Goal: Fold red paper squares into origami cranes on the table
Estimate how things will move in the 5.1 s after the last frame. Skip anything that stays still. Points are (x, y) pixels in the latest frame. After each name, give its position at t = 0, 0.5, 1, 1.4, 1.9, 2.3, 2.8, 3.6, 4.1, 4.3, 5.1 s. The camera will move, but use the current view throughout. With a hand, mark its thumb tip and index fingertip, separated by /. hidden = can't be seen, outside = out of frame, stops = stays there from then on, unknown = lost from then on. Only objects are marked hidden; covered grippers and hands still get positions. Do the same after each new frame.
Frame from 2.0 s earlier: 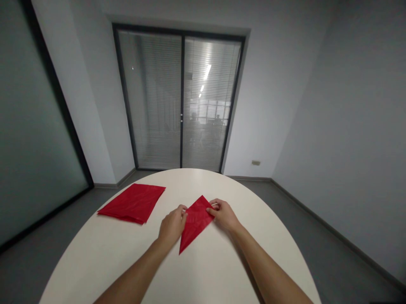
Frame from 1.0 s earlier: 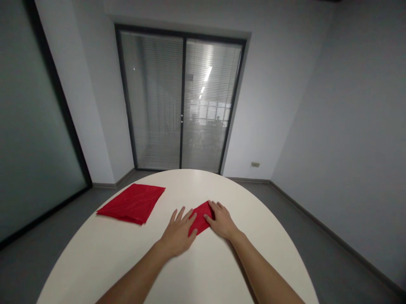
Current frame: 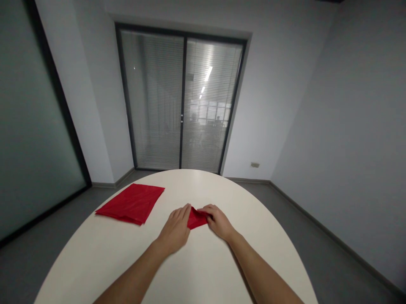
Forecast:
left hand: (185, 227)/(192, 207) (186, 227)/(195, 212) (190, 222)/(195, 211) (193, 225)/(196, 211) (191, 225)/(195, 211) (194, 222)/(197, 212) (193, 230)/(198, 213) (191, 228)/(199, 218) (192, 221)/(198, 221) (192, 222)/(198, 224) (194, 213)/(189, 201)
right hand: (212, 220)/(197, 211) (212, 223)/(195, 218) (194, 231)/(195, 213) (196, 226)/(198, 210) (192, 241)/(192, 216) (192, 242)/(196, 221) (194, 232)/(196, 216) (200, 228)/(194, 221) (201, 227)/(195, 222) (202, 225)/(197, 223) (210, 210)/(206, 207)

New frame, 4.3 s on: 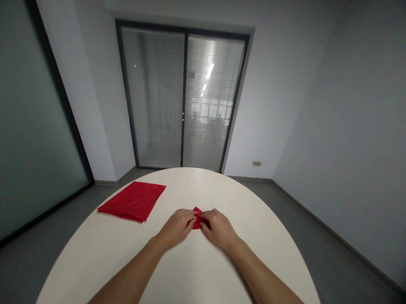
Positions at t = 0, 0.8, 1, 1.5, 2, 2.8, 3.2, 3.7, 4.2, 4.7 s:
folded red paper: (197, 220) (203, 214) (204, 218) (206, 222) (202, 219) (209, 225) stops
left hand: (193, 220)/(199, 222) (195, 211)/(190, 199) (191, 215)/(195, 203) (195, 215)/(200, 204) (190, 203)/(194, 204) (197, 210)/(196, 208) (197, 213)/(198, 213) (196, 213)/(197, 214) (196, 214)/(196, 212) (200, 213)/(197, 214)
right hand: (203, 223)/(198, 222) (212, 208)/(208, 205) (214, 210)/(209, 202) (213, 215)/(206, 207) (216, 219)/(202, 206) (214, 216)/(208, 210) (214, 214)/(210, 211) (220, 212)/(212, 209) (219, 209)/(212, 207) (216, 205)/(211, 203)

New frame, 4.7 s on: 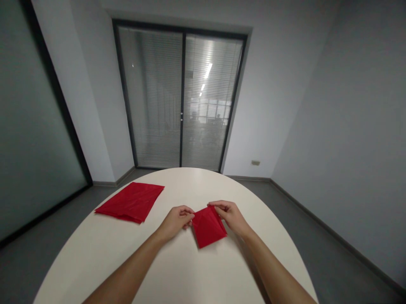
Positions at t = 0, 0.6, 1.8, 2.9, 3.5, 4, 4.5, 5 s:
folded red paper: (208, 226) (202, 225) (198, 221) (194, 218) (196, 218) (196, 224) (195, 219) (196, 220)
left hand: (197, 214)/(194, 215) (194, 213)/(192, 213) (194, 228)/(197, 215) (195, 229)/(194, 214) (194, 229)/(197, 223) (192, 229)/(198, 217) (192, 230)/(196, 220) (192, 233)/(195, 225)
right hand: (213, 206)/(208, 204) (205, 209)/(205, 204) (197, 226)/(197, 213) (200, 230)/(195, 214) (200, 229)/(198, 215) (200, 228)/(196, 212) (202, 231)/(194, 218) (202, 226)/(198, 226)

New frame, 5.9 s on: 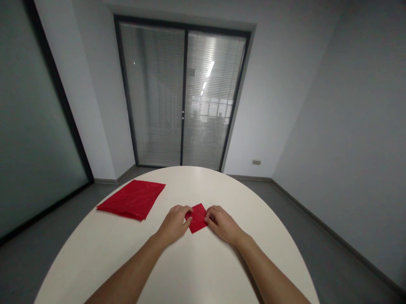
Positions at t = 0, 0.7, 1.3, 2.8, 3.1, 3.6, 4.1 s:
left hand: (189, 218)/(194, 213) (190, 220)/(196, 220) (193, 220)/(198, 215) (195, 227)/(203, 223) (196, 227)/(201, 226) (197, 229)/(204, 220) (201, 231)/(208, 224)
right hand: (207, 219)/(207, 221) (206, 222)/(199, 218) (205, 230)/(196, 223) (212, 223)/(208, 223) (209, 218)/(210, 220) (210, 214)/(211, 217) (212, 213)/(207, 210)

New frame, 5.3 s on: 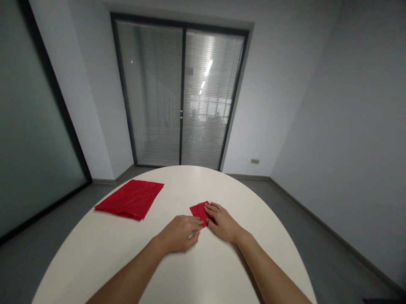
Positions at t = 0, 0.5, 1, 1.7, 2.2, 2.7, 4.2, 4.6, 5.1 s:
folded red paper: (201, 215) (202, 214) (203, 213) (203, 213) (201, 212) (201, 211) (204, 210) (207, 210) (211, 214)
left hand: (198, 234)/(206, 231) (197, 226)/(201, 227) (197, 225)/(201, 222) (195, 223)/(202, 219) (194, 224)/(200, 220) (196, 223)/(201, 219) (197, 225)/(201, 218) (196, 225)/(201, 225) (197, 227)/(203, 232)
right hand: (208, 221)/(202, 208) (211, 219)/(203, 205) (212, 218)/(204, 206) (212, 214)/(208, 210) (211, 219)/(207, 217) (209, 219)/(205, 220) (214, 205)/(212, 205) (219, 204)/(218, 193) (220, 203)/(217, 200)

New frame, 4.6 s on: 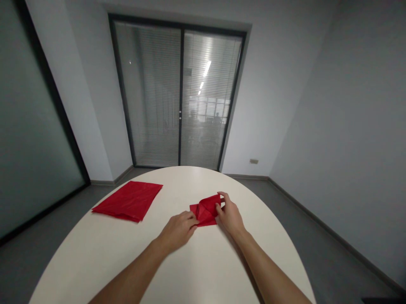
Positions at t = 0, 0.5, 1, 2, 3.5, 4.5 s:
left hand: (195, 226)/(200, 226) (195, 229)/(202, 233) (195, 229)/(202, 233) (195, 224)/(194, 228) (191, 226)/(194, 229) (190, 224)/(201, 218)
right hand: (218, 205)/(217, 194) (219, 204)/(216, 201) (224, 201)/(219, 199) (219, 213)/(213, 215) unknown

